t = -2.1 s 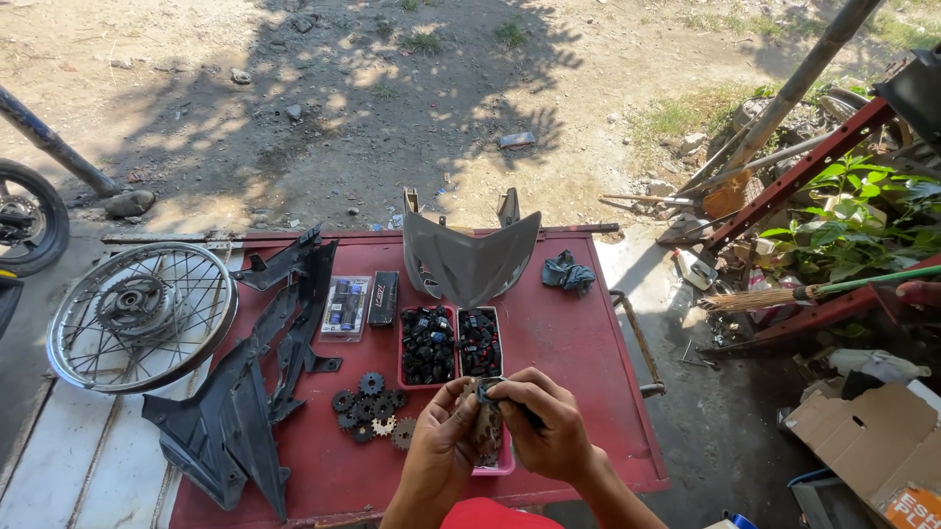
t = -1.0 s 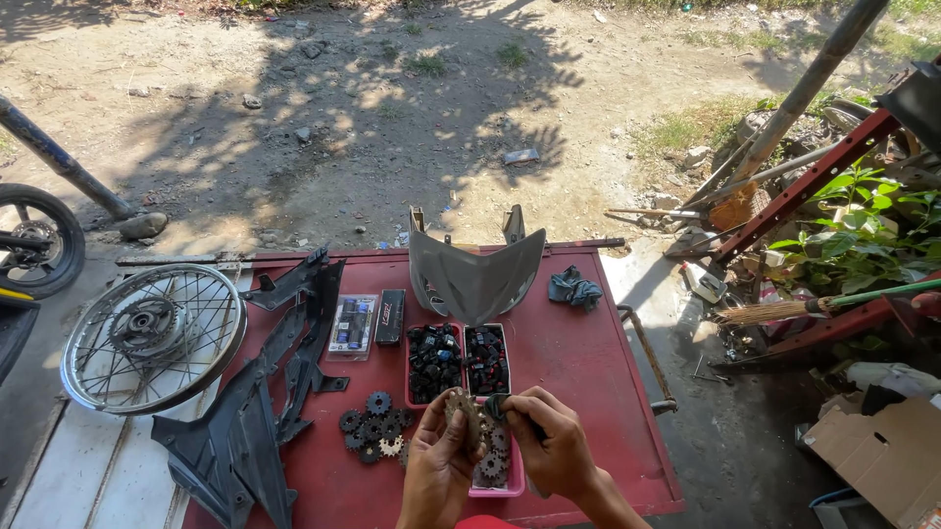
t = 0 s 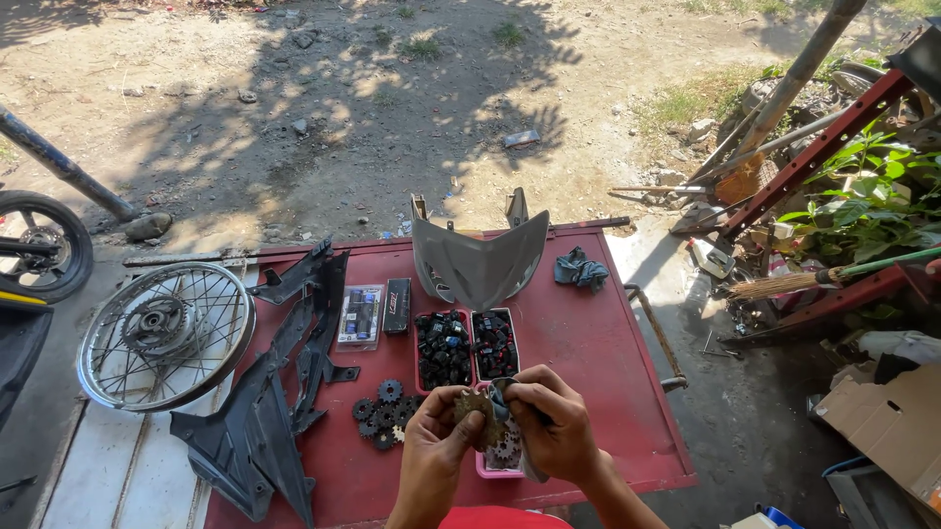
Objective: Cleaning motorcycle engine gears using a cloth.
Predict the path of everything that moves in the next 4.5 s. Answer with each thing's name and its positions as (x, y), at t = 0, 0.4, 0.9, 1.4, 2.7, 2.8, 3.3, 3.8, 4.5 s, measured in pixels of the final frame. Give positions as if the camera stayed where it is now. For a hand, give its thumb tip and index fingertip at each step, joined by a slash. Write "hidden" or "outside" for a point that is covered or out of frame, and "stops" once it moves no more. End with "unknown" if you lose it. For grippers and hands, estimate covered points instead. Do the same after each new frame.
brownish metal sprocket gear: (475, 416) (472, 417) (480, 423) (476, 422) (462, 415) (464, 414) (463, 416) (463, 418) (452, 406)
grey-blue wiping cloth: (513, 407) (524, 425) (521, 467) (519, 470) (493, 414) (493, 413) (510, 479) (504, 477) (492, 414)
left hand: (479, 418)/(476, 394) (477, 421)/(471, 397) (494, 433)/(492, 414) (489, 430)/(489, 412) (478, 422)/(469, 395) (472, 421)/(465, 394) (481, 427)/(470, 406) (481, 429)/(467, 408) (471, 407)/(464, 388)
right hand: (512, 403)/(503, 397) (513, 411)/(507, 402) (508, 404)/(500, 404) (508, 412)/(501, 407) (490, 424)/(490, 408) (494, 424)/(493, 411) (501, 414)/(505, 413) (502, 429)/(499, 421) (484, 415)/(482, 395)

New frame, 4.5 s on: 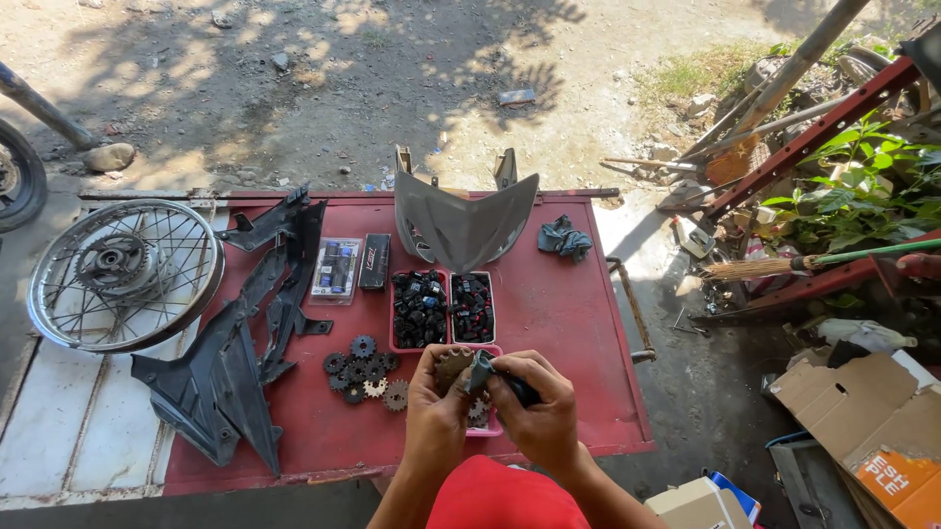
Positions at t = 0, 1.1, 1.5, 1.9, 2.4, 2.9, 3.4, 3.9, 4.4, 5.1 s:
brownish metal sprocket gear: (456, 372) (459, 358) (455, 352) (470, 361) (463, 360) (455, 360) (463, 358) (455, 357) stops
grey-blue wiping cloth: (497, 382) (524, 395) (506, 395) (504, 399) (501, 397) (508, 403) (501, 388) (491, 399) (492, 395) (487, 391)
left hand: (475, 374)/(469, 355) (472, 354)/(462, 334) (484, 359)/(465, 332) (496, 370)/(474, 332) (494, 369)/(482, 350) (486, 362)/(476, 350) (491, 370)/(479, 353) (467, 349)/(468, 347) (462, 348)/(466, 346) (471, 353)/(466, 339)
right hand: (489, 383)/(489, 364) (538, 334)/(534, 327) (497, 352)/(491, 343) (514, 332)/(504, 328) (503, 357)/(500, 353) (500, 355)/(495, 348) (513, 322)/(507, 316) (485, 353)/(477, 347) (487, 336)/(482, 334) (485, 335)/(478, 338)

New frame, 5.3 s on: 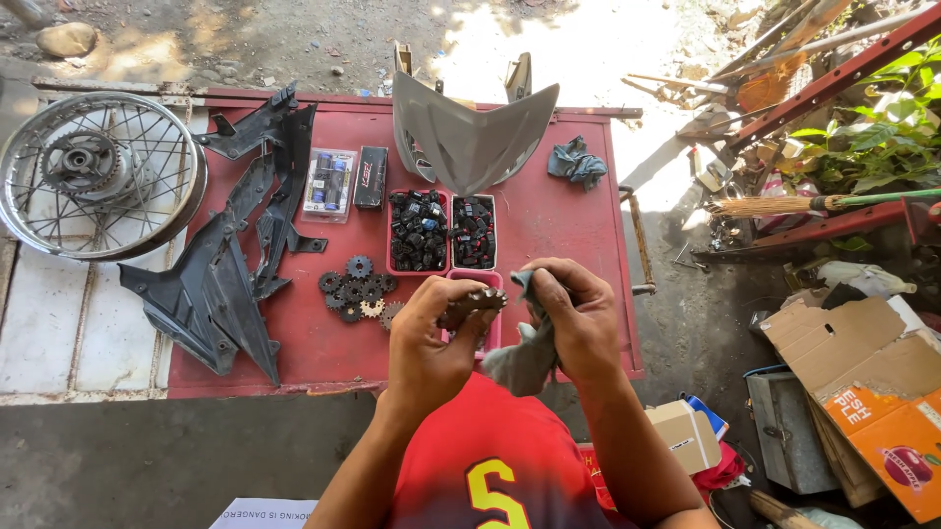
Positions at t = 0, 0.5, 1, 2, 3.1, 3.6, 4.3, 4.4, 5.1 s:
grey-blue wiping cloth: (525, 348) (515, 331) (510, 355) (507, 334) (514, 351) (540, 346) (519, 345) (523, 348) (512, 335)
left hand: (499, 306)/(492, 291) (488, 311)/(496, 296) (473, 310)/(497, 308) (482, 307)/(492, 306) (473, 294)/(485, 300) (485, 295)/(487, 289) (479, 299)/(485, 291) stops
right hand: (543, 273)/(530, 274) (517, 330)/(514, 318) (504, 313)/(497, 313) (502, 289)/(506, 302) (499, 290)/(502, 293) (516, 308)/(516, 309) (513, 278)/(506, 274) (501, 292)/(495, 278) (498, 284)/(489, 292)

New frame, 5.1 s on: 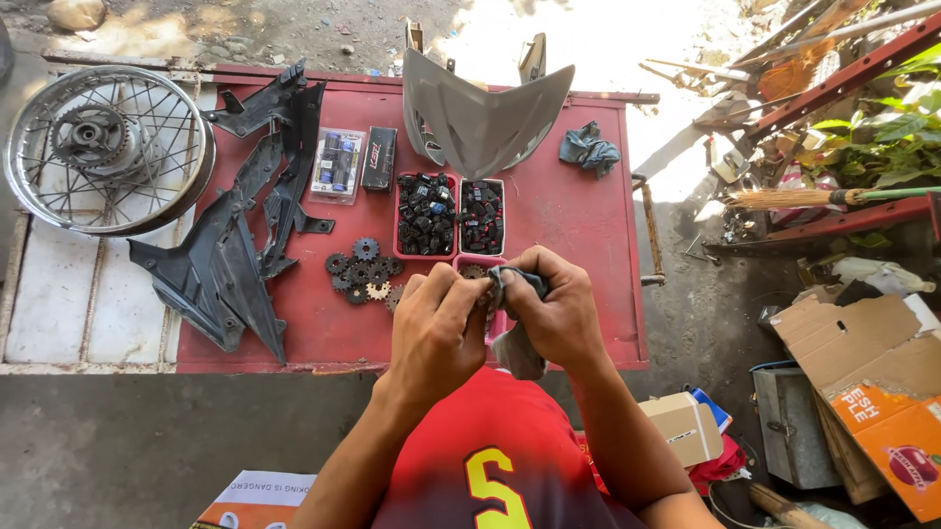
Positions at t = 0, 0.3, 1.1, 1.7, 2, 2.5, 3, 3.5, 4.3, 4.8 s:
brownish metal sprocket gear: (487, 297) (480, 292) (467, 305) (461, 315) (460, 316) (476, 313) (474, 301) (485, 312) stops
grey-blue wiping cloth: (518, 326) (529, 324) (527, 319) (527, 356) (516, 343) (518, 348) (520, 342) (522, 340) (520, 340) (515, 332)
left hand: (489, 294)/(494, 287) (496, 293)/(499, 278) (494, 312)/(498, 275) (476, 297)/(484, 290) (474, 300)/(488, 294) (475, 308)/(481, 307) (490, 307)/(479, 279) (488, 305)/(492, 304) (490, 304)/(492, 312) (494, 306)/(499, 308)
right hand: (506, 274)/(496, 282) (528, 265)/(526, 258) (491, 305)/(488, 293) (519, 284)/(516, 291) (514, 291)/(511, 281) (497, 303)/(491, 301) (517, 280)/(507, 276) (504, 290)/(498, 293) (508, 293)/(497, 295) (511, 297)/(507, 305)

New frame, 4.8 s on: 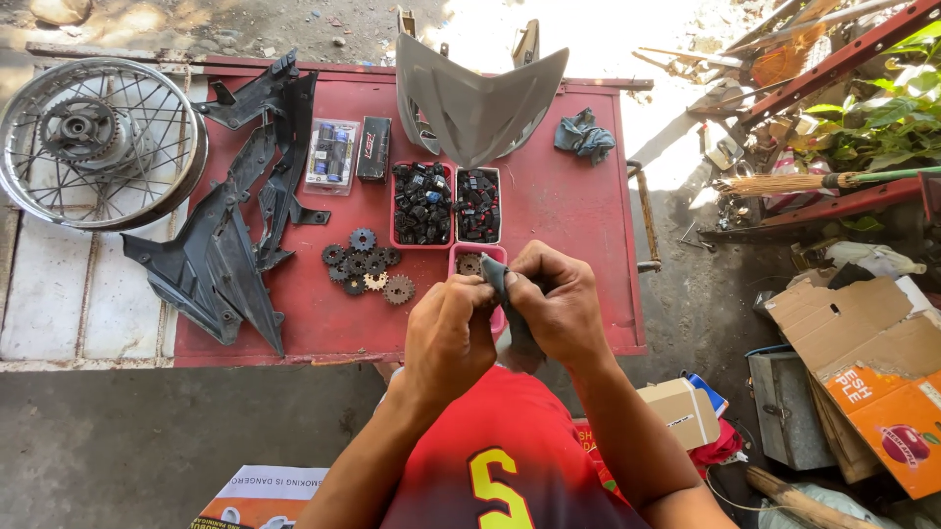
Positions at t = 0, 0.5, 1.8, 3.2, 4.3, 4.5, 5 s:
brownish metal sprocket gear: (484, 301) (466, 293) (476, 297) (478, 296) hidden hidden hidden
grey-blue wiping cloth: (513, 317) (503, 307) (499, 332) (538, 263) (464, 262) (481, 280) (483, 277)
left hand: (493, 291)/(497, 292) (484, 289)/(484, 292) (490, 292)/(485, 282) (489, 293)/(483, 288) (488, 306)/(497, 299) (496, 303)/(499, 304) (513, 313)/(499, 314)
right hand: (509, 282)/(505, 290) (499, 282)/(489, 276) (514, 276)/(504, 287) (559, 222)/(557, 214) (514, 290)/(505, 284) (514, 290)/(504, 286) (513, 312)/(507, 297)

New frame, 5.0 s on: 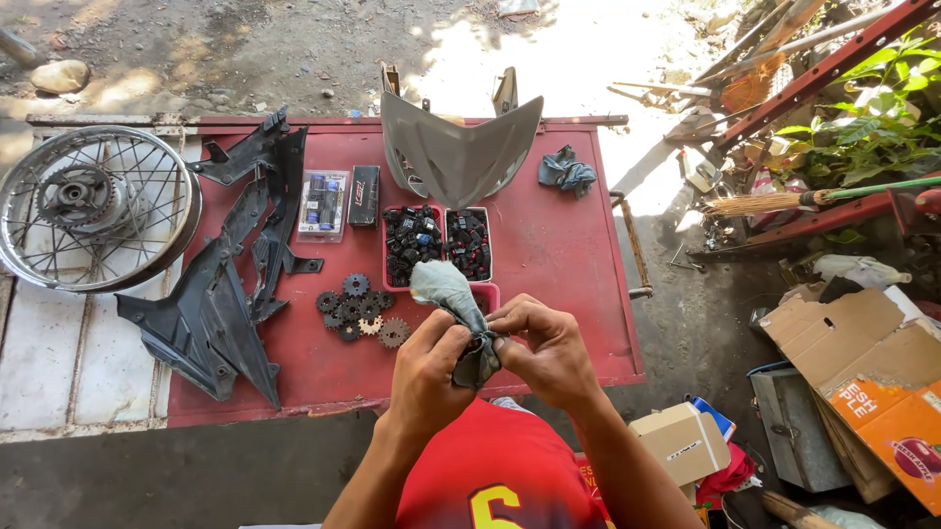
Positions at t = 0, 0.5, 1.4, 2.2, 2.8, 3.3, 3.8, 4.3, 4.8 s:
brownish metal sprocket gear: hidden hidden (467, 337) (464, 340) (463, 342) (447, 360) (452, 350) (453, 341) (459, 343)
grey-blue wiping cloth: (460, 313) (447, 323) (529, 277) (493, 342) (507, 329) (518, 379) (505, 354) (512, 350) (490, 365)
left hand: (491, 346)/(478, 349) (480, 352)/(476, 348) (483, 336)/(482, 326) (484, 351)/(493, 337) (484, 343)/(480, 332) (472, 364)/(472, 349) (475, 365)/(459, 341) (479, 351)/(468, 329) (464, 331)/(468, 332)
right hand: (493, 345)/(486, 332) (492, 337)/(480, 330) (571, 292)/(566, 292) (510, 359)/(498, 336) (517, 315)/(505, 305) (553, 316)/(560, 305) (493, 350)/(481, 339) (475, 346)/(479, 336) (492, 329)/(490, 318)

